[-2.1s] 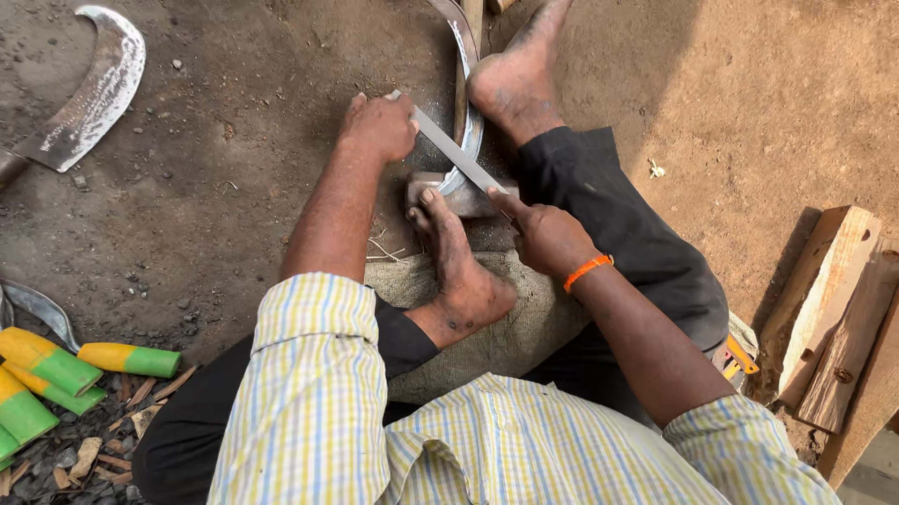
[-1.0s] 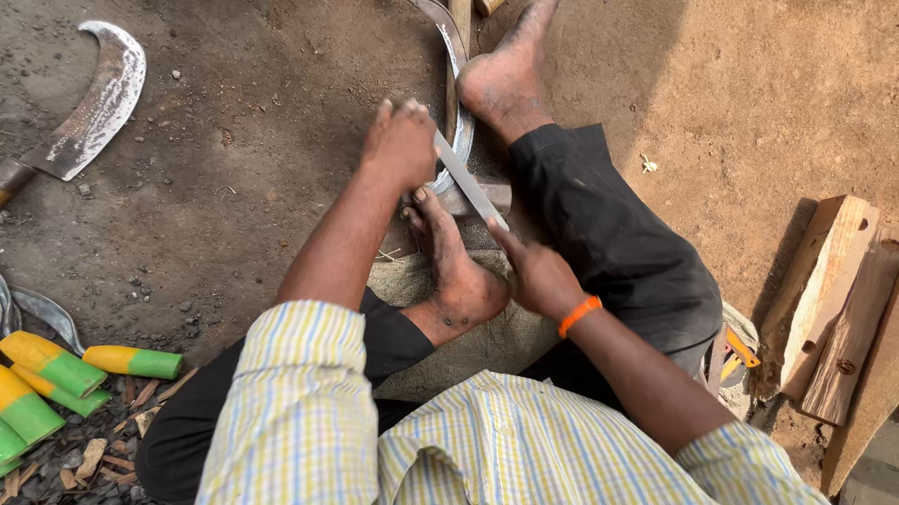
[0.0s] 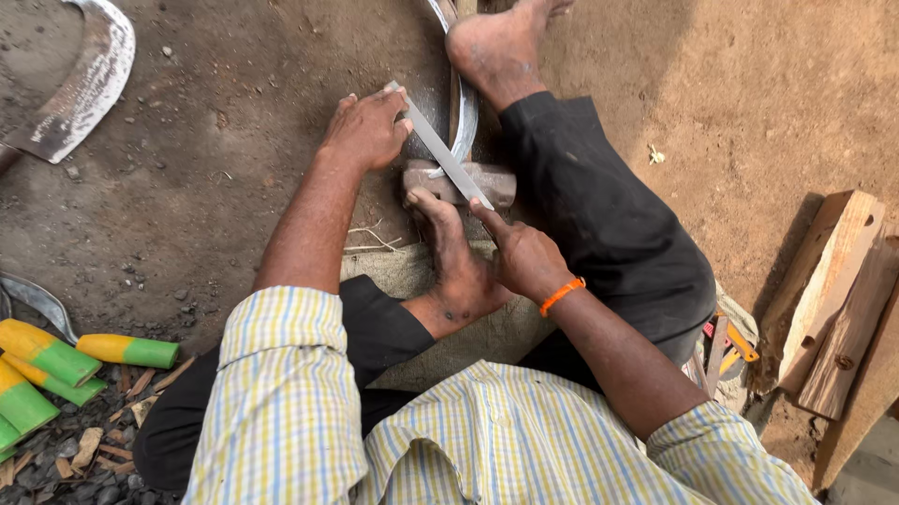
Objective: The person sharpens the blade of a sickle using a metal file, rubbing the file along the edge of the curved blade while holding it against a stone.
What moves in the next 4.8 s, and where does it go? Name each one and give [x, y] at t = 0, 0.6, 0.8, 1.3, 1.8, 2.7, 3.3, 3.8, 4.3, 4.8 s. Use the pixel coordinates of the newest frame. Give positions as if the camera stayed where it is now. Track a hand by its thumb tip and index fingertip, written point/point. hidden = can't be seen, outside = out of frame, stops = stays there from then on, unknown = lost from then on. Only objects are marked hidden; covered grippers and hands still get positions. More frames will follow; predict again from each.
flat metal file with dark handle: [458, 174] [459, 169] [495, 260] [489, 266] [497, 261] [532, 176] [665, 227] [702, 236] [567, 315] [500, 220]
sickle with plain wooden handle: [447, 20] [447, 20] [447, 20] [447, 20] [447, 20] [447, 20] [437, 41] [332, 248] [358, 308] [417, 262]
left hand: [414, 117]/[409, 95] [406, 126]/[402, 96] [427, 191]/[423, 184] [427, 208]/[416, 172] [441, 213]/[428, 176] [386, 44]/[388, 0] [348, 66]/[334, 14] [297, 222]/[278, 206] [330, 246]/[326, 244] [405, 204]/[397, 214]
right hand: [499, 257]/[477, 200] [506, 251]/[483, 202] [526, 334]/[506, 275] [521, 344]/[500, 280] [531, 333]/[508, 273] [561, 266]/[568, 185] [636, 300]/[669, 235] [674, 322]/[713, 260] [580, 379]/[595, 321] [526, 282]/[533, 230]

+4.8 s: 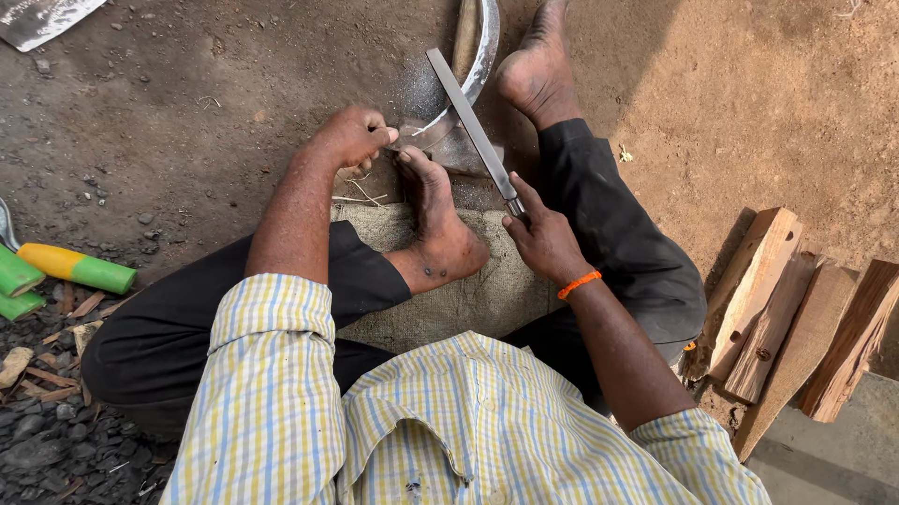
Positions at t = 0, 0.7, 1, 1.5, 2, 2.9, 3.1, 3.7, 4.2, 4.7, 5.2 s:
flat metal file with dark handle: [490, 160] [482, 136] [478, 134] [473, 150] [478, 153] [483, 129] [502, 200] [513, 230] [475, 134] [504, 177] [510, 178]
sickle with plain wooden handle: [438, 130] [439, 92] [439, 92] [439, 92] [439, 92] [439, 92] [439, 92] [439, 92] [417, 140] [401, 172] [401, 172]
left hand: [396, 134]/[385, 145] [425, 97]/[439, 72] [418, 91]/[426, 65] [411, 106]/[415, 87] [427, 127]/[422, 93] [436, 90]/[433, 61] [441, 157]/[444, 127] [445, 183]/[447, 148] [394, 154]/[375, 151] [443, 129]/[443, 105] [451, 128]/[449, 106]
right hand: [505, 224]/[519, 175] [508, 202]/[507, 162] [508, 195]/[505, 158] [508, 211]/[502, 176] [512, 208]/[504, 177] [513, 181]/[507, 151] [526, 261]/[520, 222] [537, 281]/[530, 239] [502, 198]/[497, 162] [541, 240]/[535, 207] [543, 237]/[535, 205]

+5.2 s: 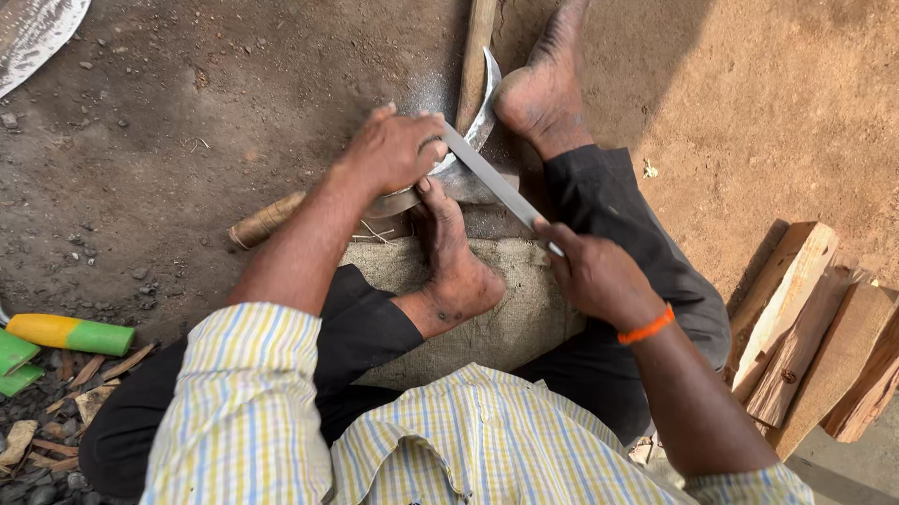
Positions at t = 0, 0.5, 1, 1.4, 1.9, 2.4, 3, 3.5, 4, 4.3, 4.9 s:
flat metal file with dark handle: [513, 199] [510, 184] [505, 188] [517, 242] [510, 247] [462, 150] [500, 143] [508, 144] [496, 150] [508, 207] [489, 146]
left hand: [447, 146]/[444, 120] [449, 129]/[444, 100] [446, 139]/[440, 104] [461, 204]/[456, 156] [451, 188]/[447, 147] [377, 171]/[369, 146] [433, 94]/[430, 71] [440, 89]/[433, 77] [436, 92]/[426, 84] [456, 163]/[448, 129] [440, 94]/[432, 61]
right hand: [549, 263]/[540, 228] [541, 237]/[534, 203] [532, 247]/[527, 213] [534, 300]/[532, 258] [531, 318]/[522, 275] [491, 217]/[483, 176] [534, 202]/[523, 159] [550, 227]/[530, 166] [535, 236]/[517, 179] [542, 299]/[526, 235] [530, 227]/[512, 176]

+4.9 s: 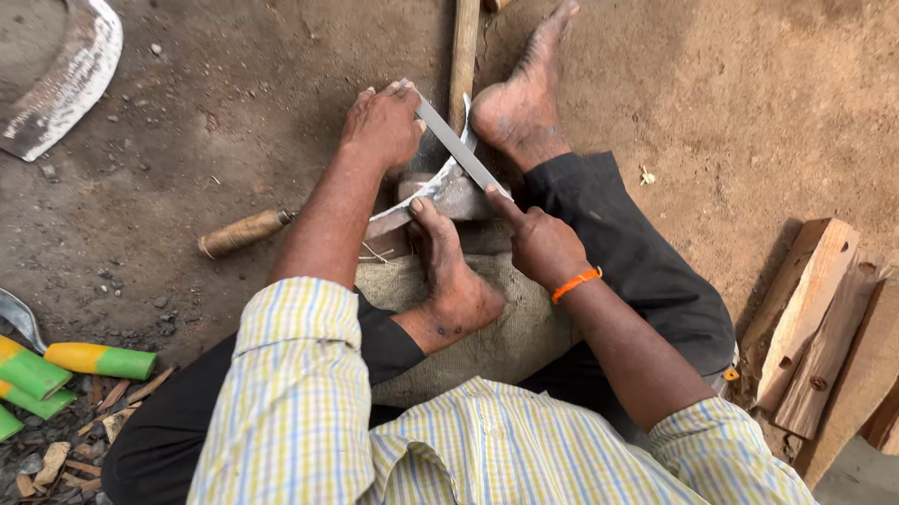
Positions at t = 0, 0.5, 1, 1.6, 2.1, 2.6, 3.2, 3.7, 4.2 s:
flat metal file with dark handle: [473, 167] [482, 166] [469, 160] [468, 163] [473, 170] [461, 196] [409, 132] [409, 163] [421, 216]
sickle with plain wooden handle: [385, 222] [385, 222] [385, 222] [385, 222] [385, 222] [366, 209] [337, 204] [335, 208] [325, 195]
left hand: [424, 123]/[415, 94] [432, 125]/[424, 93] [423, 116]/[417, 86] [427, 110]/[415, 70] [425, 146]/[410, 102] [220, 161]/[271, 163] [204, 140]/[234, 139] [232, 137]/[236, 147] [232, 97]/[223, 105]
right hand: [520, 241]/[497, 193] [520, 244]/[502, 196] [518, 240]/[491, 187] [508, 237]/[490, 182] [515, 224]/[493, 180] [493, 216]/[486, 180] [473, 170]/[461, 143] [476, 208]/[467, 175] [492, 265]/[482, 225]

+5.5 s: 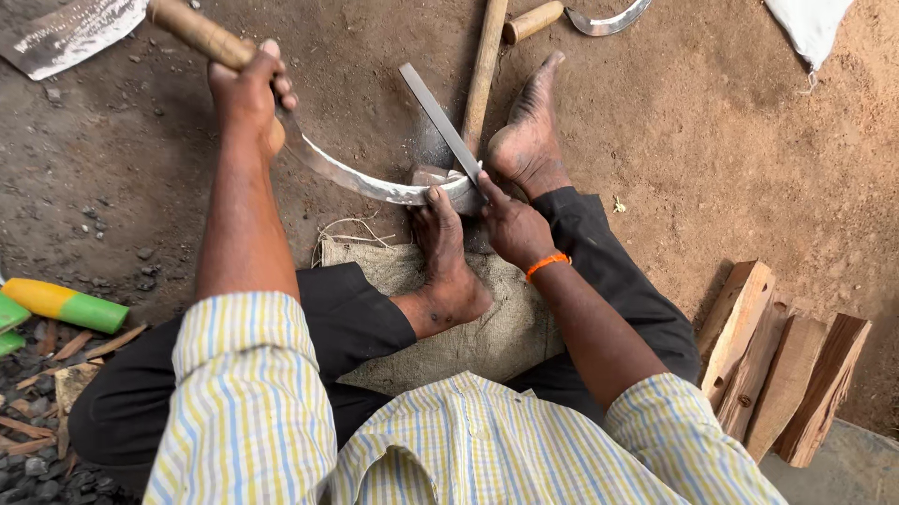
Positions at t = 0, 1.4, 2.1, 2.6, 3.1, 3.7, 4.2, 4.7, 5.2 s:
flat metal file with dark handle: [462, 153] [523, 247] [567, 256] stops
sickle with plain wooden handle: [337, 173] [350, 287] [416, 321] stops
left hand: [275, 51]/[258, 50] [176, 138]/[145, 139] [210, 231]/[208, 180] outside [782, 480]/[837, 421] [777, 396]/[831, 336] [775, 379]/[828, 323] outside [322, 173]/[306, 145]
right hand: [487, 206]/[482, 169] [508, 276]/[528, 236] [635, 310]/[654, 281] [662, 64]/[528, 63] [672, 28]/[519, 14] [692, 36]/[525, 45] [676, 53]/[532, 39] [681, 24]/[542, 17] [683, 47]/[546, 43]

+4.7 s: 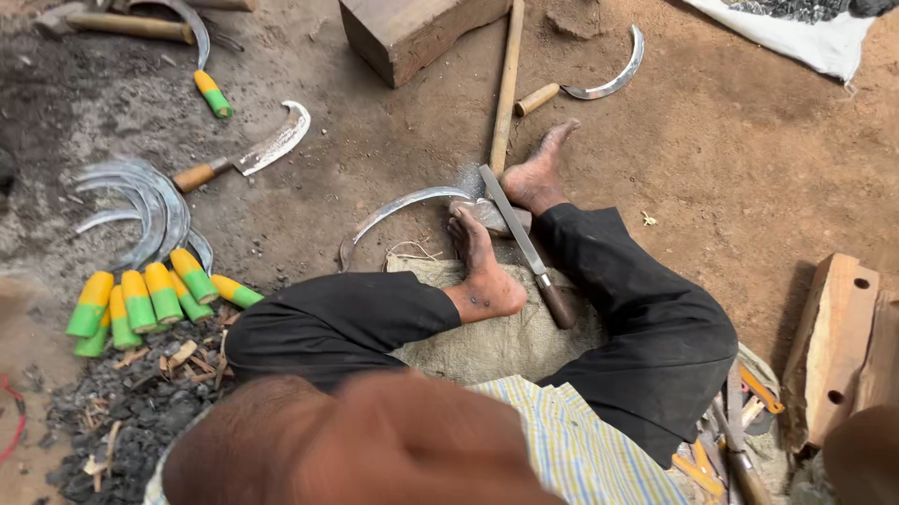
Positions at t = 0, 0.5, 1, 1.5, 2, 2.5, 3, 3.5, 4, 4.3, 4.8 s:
flat metal file with dark handle: [525, 245] [525, 245] [525, 245] [530, 273] [541, 272] [562, 256] [539, 300] [498, 274] [462, 248] [458, 291] [468, 298]
sickle with plain wooden handle: [368, 223] [368, 223] [368, 223] [384, 246] [387, 228] [379, 286] [353, 220] [390, 218] [393, 216] [401, 213] [408, 221]
left hand: [568, 332]/[573, 273] [372, 239]/[368, 232] [351, 257]/[360, 261] [362, 303]/[336, 293] [342, 266]/[326, 264] [337, 281]/[325, 258] [357, 241]/[335, 232] [378, 281]/[398, 286] [398, 276]/[406, 285] [403, 276]/[410, 284] [407, 286]/[413, 294]
right hand: [582, 124]/[514, 153] [588, 134]/[518, 164] [492, 199]/[540, 151] [542, 328]/[551, 289] [554, 318]/[562, 298] [572, 307]/[576, 286] [558, 347]/[568, 332] [525, 333]/[532, 302] [493, 292]/[487, 267] [498, 331]/[486, 297] [512, 348]/[496, 317]

